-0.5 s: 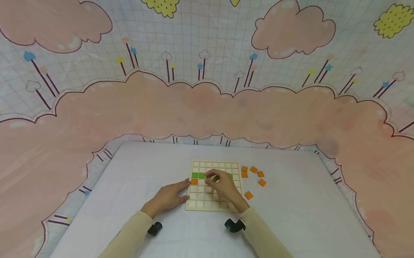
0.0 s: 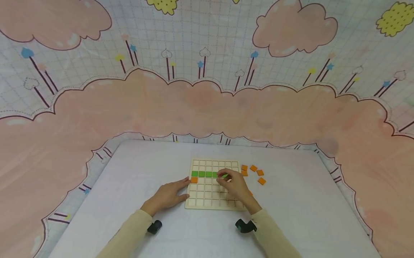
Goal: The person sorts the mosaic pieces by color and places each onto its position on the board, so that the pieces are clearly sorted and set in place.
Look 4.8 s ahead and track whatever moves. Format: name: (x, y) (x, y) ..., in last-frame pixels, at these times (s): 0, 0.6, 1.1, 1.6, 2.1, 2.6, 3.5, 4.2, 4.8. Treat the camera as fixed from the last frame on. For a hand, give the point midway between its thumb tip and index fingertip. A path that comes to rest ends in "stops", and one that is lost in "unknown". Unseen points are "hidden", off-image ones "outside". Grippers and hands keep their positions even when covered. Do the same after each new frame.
orange square tile: (248, 194) (248, 194) (248, 194) (248, 194) (248, 194) (250, 193) (249, 192) (248, 188) (240, 184)
right hand: (212, 177) (226, 179) (237, 184) (244, 188) (244, 193) (246, 193) (246, 191) (244, 185) (236, 183)

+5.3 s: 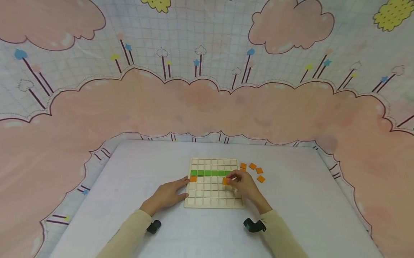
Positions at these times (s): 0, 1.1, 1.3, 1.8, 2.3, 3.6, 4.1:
orange square tile: (225, 181) (208, 179) (205, 178) (201, 178) stops
right hand: (223, 180) (204, 177) (202, 176) (197, 176) (197, 176) (198, 176) (205, 174)

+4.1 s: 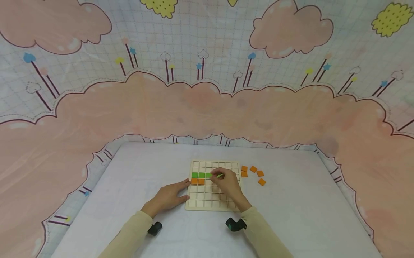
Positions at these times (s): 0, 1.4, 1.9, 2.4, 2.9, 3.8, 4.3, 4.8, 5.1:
right hand: (206, 176) (245, 178) (255, 179) (259, 180) (259, 181) (260, 182) (261, 182) (258, 180) (255, 178)

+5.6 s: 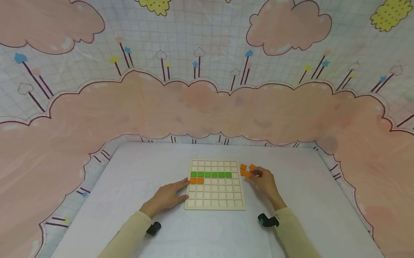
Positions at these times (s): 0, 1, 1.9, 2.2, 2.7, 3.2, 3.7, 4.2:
orange square tile: (248, 175) (228, 175) (211, 179) (208, 180) stops
right hand: (245, 174) (224, 174) (208, 178) (205, 179) (205, 179) (204, 180) (206, 178) (213, 175)

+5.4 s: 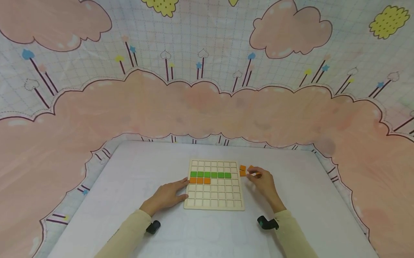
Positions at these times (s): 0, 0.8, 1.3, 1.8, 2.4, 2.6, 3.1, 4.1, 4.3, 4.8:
orange square tile: (258, 172) (258, 172) (258, 172) (259, 172) (260, 172) (260, 173) (260, 173) (250, 171) (247, 171) (239, 172)
right hand: (243, 173) (255, 172) (257, 170) (255, 172) (257, 173) (257, 172) (257, 172) (247, 171) (245, 171) (236, 172)

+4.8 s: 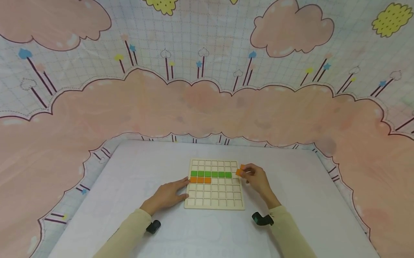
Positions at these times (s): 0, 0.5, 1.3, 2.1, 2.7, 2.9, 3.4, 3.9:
orange square tile: (239, 172) (229, 174) (219, 178) (215, 180) stops
right hand: (237, 171) (227, 173) (215, 177) (212, 178) (212, 177) (213, 176) (222, 174) (231, 172)

